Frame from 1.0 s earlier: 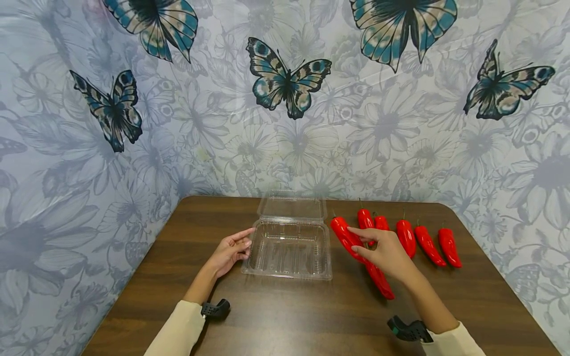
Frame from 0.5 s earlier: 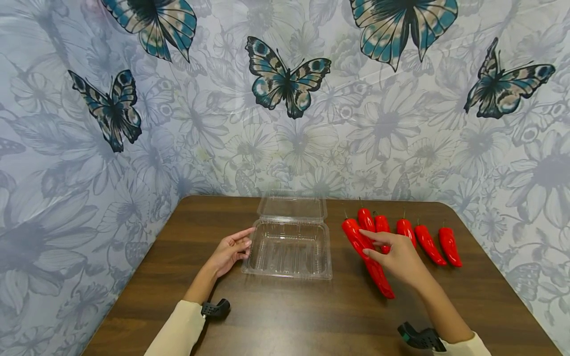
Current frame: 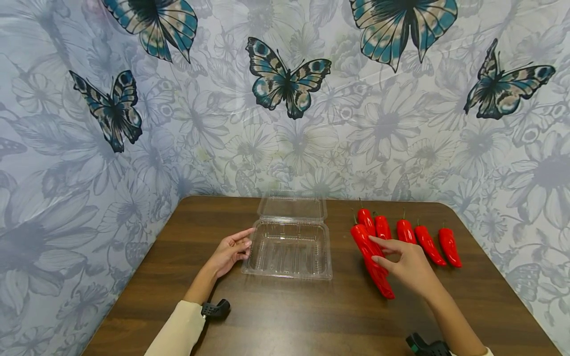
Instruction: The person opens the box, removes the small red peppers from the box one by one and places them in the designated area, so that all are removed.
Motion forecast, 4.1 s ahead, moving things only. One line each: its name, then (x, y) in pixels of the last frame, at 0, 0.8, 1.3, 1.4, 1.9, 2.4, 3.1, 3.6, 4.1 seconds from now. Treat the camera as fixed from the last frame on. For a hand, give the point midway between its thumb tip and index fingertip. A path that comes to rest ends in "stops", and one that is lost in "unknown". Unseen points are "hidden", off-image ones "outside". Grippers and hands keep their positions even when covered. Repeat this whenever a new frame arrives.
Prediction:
small red pepper: (370, 249) (388, 258) (396, 263) (397, 263) (401, 264) (400, 269) (401, 278) stops
right hand: (373, 251) (392, 260) (400, 265) (401, 265) (404, 266) (405, 272) (404, 279) stops

